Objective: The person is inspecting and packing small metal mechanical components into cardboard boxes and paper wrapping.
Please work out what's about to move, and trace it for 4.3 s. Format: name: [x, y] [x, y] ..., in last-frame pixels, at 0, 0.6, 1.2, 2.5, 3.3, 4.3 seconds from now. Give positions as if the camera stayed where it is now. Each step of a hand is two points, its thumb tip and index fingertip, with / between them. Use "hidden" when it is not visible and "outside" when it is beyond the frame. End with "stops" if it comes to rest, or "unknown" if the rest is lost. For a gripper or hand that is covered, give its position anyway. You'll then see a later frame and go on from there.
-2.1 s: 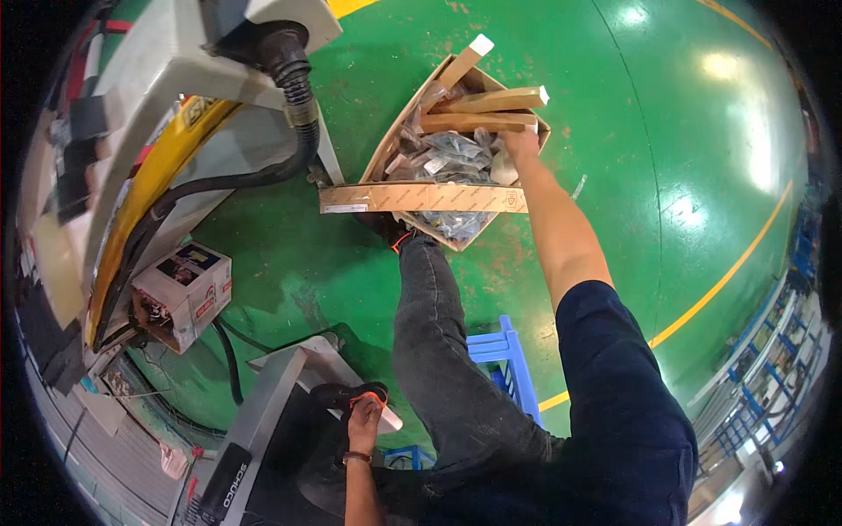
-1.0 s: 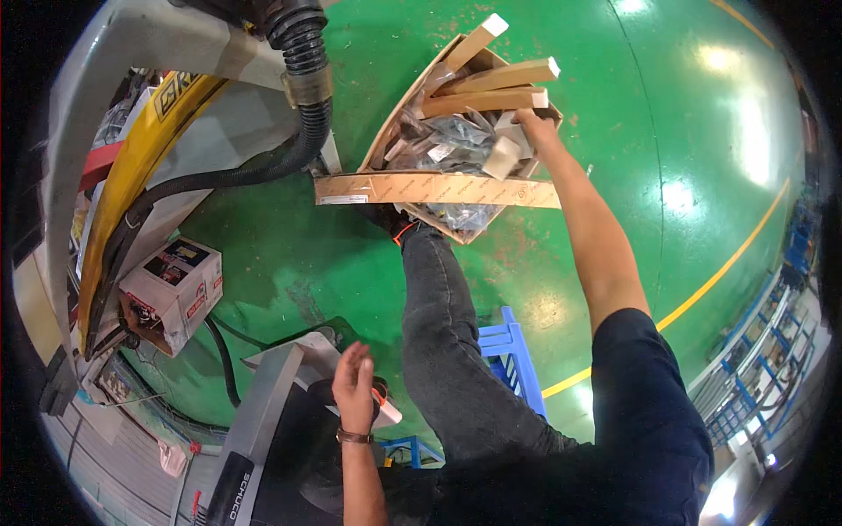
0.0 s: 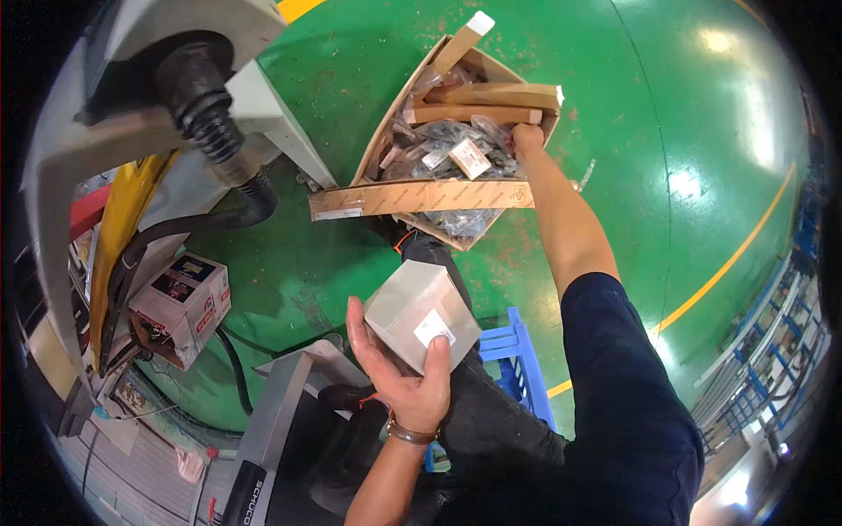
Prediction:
small grey-beige cardboard box with white label: [421, 316] [432, 314] [455, 311] [380, 426] [419, 525] [400, 489]
small grey-beige cardboard box with white label: hidden hidden hidden [513, 358] [480, 508] hidden
long narrow brown carton with white end: [474, 114] [471, 109] [454, 82] [454, 82] hidden hidden
long narrow brown carton with white end: [497, 95] [494, 92] [500, 55] hidden hidden hidden
left hand: [441, 341]/[353, 302] [457, 333]/[363, 291] [482, 330]/[392, 277] [382, 461]/[329, 434] outside [387, 510]/[365, 493]
right hand: [506, 134]/[502, 131] [509, 115]/[519, 102] [522, 112]/[533, 108] [558, 414]/[554, 341] outside/[454, 514] unknown

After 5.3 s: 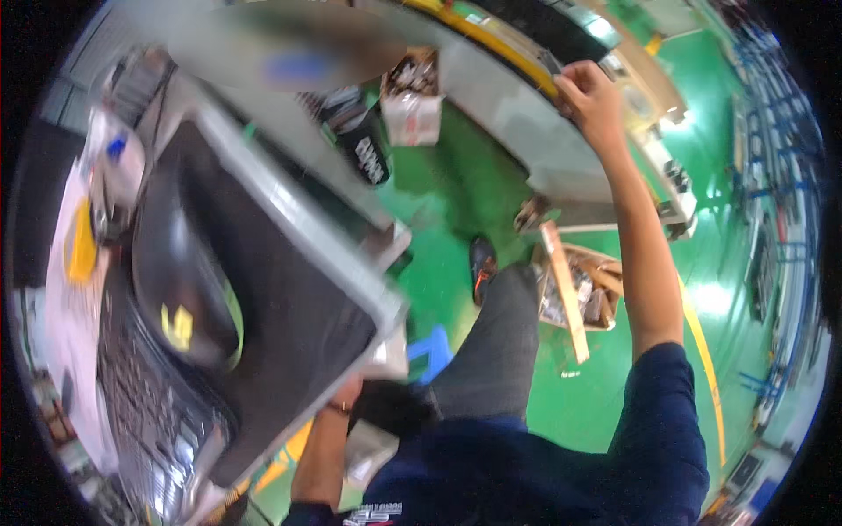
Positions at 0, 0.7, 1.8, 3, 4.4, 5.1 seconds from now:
small grey-beige cardboard box with white label: [389, 352] [360, 359] [352, 364] [305, 355] [351, 374] [352, 375]
flat metal strip: [553, 66] [407, 370] [387, 363] hidden hidden hidden
left hand: [364, 342]/[354, 315] [339, 351]/[332, 323] [350, 362]/[314, 335] [275, 352]/[265, 330] [334, 374]/[317, 346] [339, 375]/[321, 349]
right hand: [555, 77]/[557, 79] [412, 388]/[407, 363] [401, 380]/[391, 359] [394, 455]/[380, 441] [362, 479]/[345, 484] [367, 483]/[348, 486]

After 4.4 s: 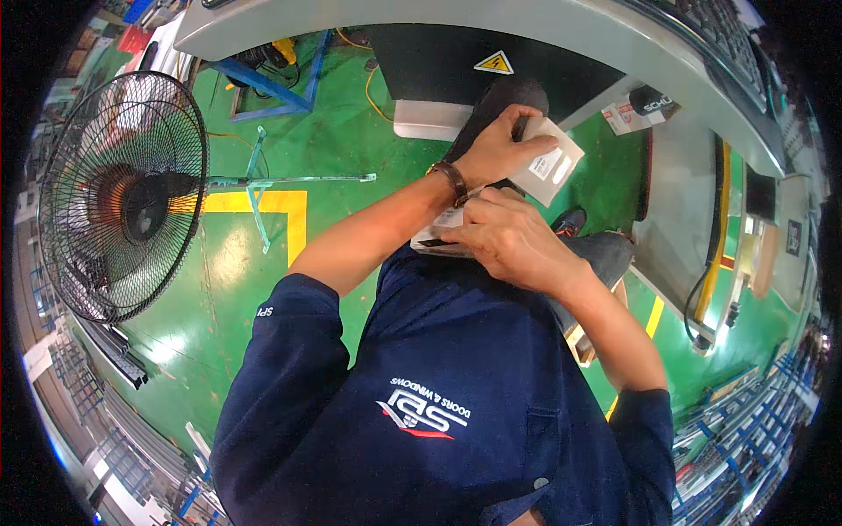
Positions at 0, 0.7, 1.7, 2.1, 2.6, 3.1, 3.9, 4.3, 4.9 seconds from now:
small grey-beige cardboard box with white label: [546, 160] [546, 162] [552, 166] [550, 160] [525, 157] [523, 145] [524, 157] [534, 165] [546, 178]
flat metal strip: hidden hidden hidden [477, 242] [773, 141] [763, 107] [756, 115] [765, 206] [767, 226]
left hand: [553, 143]/[537, 117] [554, 149]/[539, 121] [558, 154]/[542, 125] [561, 150]/[548, 121] [527, 137]/[524, 117] [519, 122]/[521, 112] [523, 131]/[525, 120] [537, 140]/[537, 128] [542, 140]/[546, 139]
right hand: [468, 245]/[445, 233] [468, 254]/[446, 238] [494, 259]/[470, 245] [520, 252]/[503, 239] [779, 180]/[785, 164] [768, 128]/[774, 124] [771, 161]/[768, 165] [765, 234]/[764, 241] [763, 217]/[759, 222]

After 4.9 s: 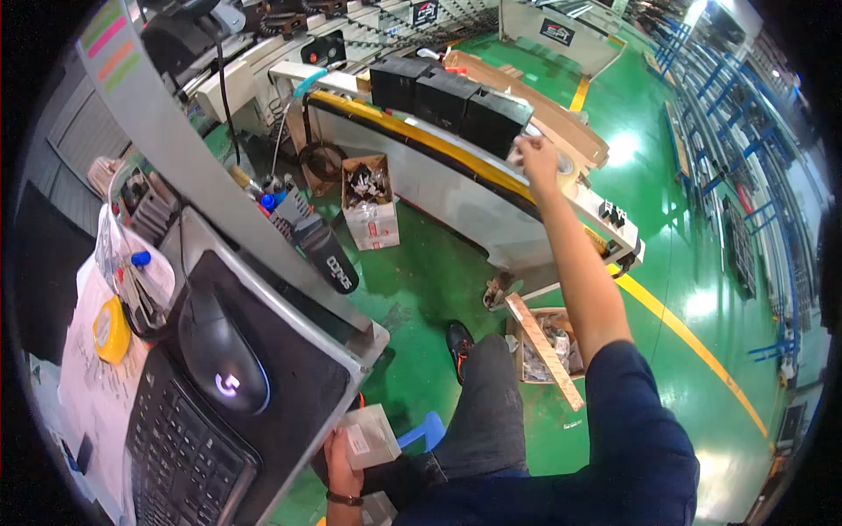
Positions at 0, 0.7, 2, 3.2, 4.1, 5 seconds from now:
small grey-beige cardboard box with white label: [370, 437] [366, 446] [402, 392] [565, 327] [551, 268] [550, 268]
small grey-beige cardboard box with white label: [378, 509] [378, 509] [383, 477] [518, 388] [521, 330] [524, 329]
left hand: [336, 430]/[340, 414] [339, 439]/[346, 416] [383, 380]/[391, 369] [567, 323]/[558, 315] [549, 263]/[539, 257] [550, 262]/[540, 259]
right hand: [514, 140]/[518, 145] [410, 394]/[400, 377] [393, 484]/[399, 460] [610, 250]/[590, 247] [511, 133]/[512, 112] [523, 122]/[518, 109]

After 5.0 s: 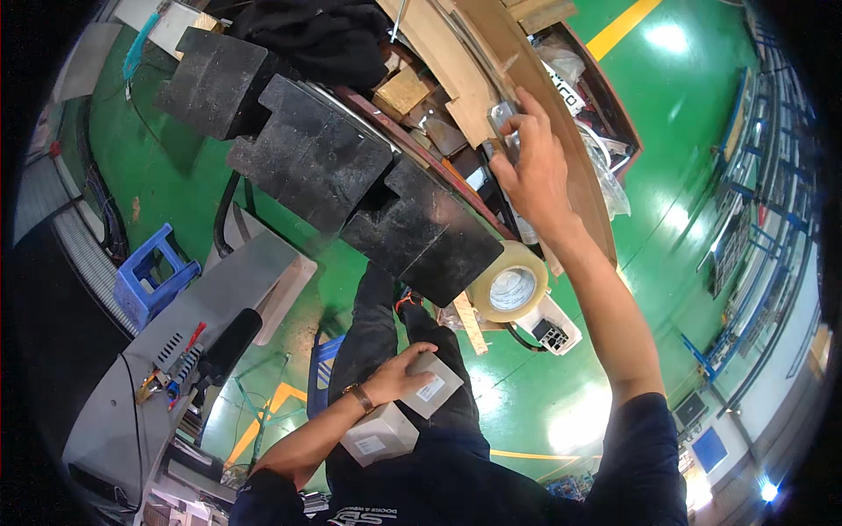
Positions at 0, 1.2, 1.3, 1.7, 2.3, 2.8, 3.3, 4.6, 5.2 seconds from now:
small grey-beige cardboard box with white label: [429, 384] [423, 383] [423, 383] [425, 386] [442, 409] [412, 422] [401, 433] [353, 432] [347, 446]
small grey-beige cardboard box with white label: [380, 435] [379, 435] [380, 435] [382, 435] [407, 450] [375, 458] [370, 462] [329, 439] [329, 439]
flat metal strip: hidden [428, 122] [426, 122] [478, 179] hidden hidden hidden hidden hidden
left hand: [432, 379]/[434, 350] [423, 378]/[427, 347] [424, 379]/[427, 348] [427, 381]/[429, 352] [444, 404]/[443, 377] [412, 418]/[412, 396] [402, 428]/[402, 408] [346, 422]/[354, 406] [332, 439]/[350, 430]
right hand: [502, 154]/[506, 123] [442, 115]/[447, 107] [441, 118]/[448, 108] [462, 146]/[474, 146] [522, 289]/[518, 283] [491, 323]/[494, 305] [471, 307]/[483, 279] [367, 440]/[356, 429] [352, 457]/[363, 451]

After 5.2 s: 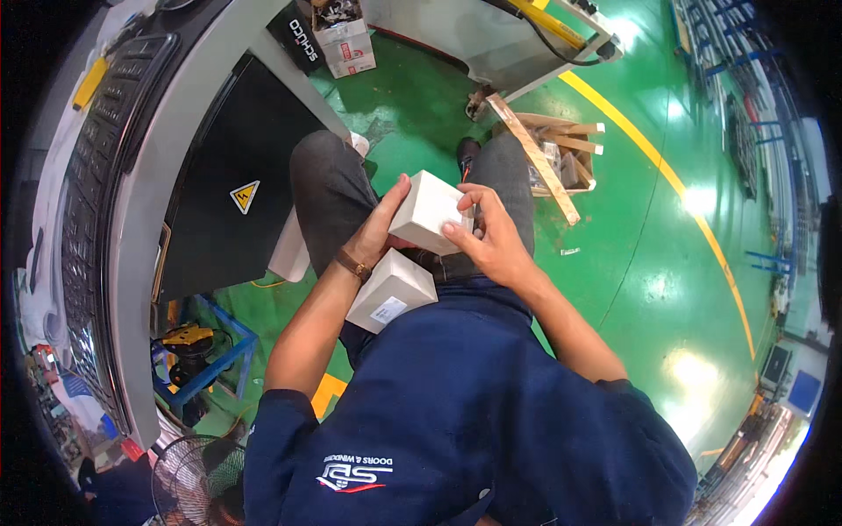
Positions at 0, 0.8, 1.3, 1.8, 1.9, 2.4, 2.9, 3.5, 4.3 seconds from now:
small grey-beige cardboard box with white label: [432, 213] [422, 213] [424, 209] [427, 191] [427, 194] [418, 196] [412, 195] [419, 205] [423, 210]
left hand: [401, 175]/[434, 190] [413, 174]/[439, 198] [413, 176]/[437, 195] [385, 169]/[435, 179] [388, 169]/[436, 178] [384, 167]/[422, 173] [377, 158]/[425, 171] [390, 163]/[426, 187] [401, 168]/[429, 195]
right hand: [445, 228]/[465, 205] [440, 224]/[444, 195] [445, 214]/[426, 166] [446, 196]/[430, 153] [443, 197]/[431, 152] [422, 197]/[429, 152] [425, 195]/[424, 154] [427, 194]/[439, 182] [437, 194]/[448, 191]

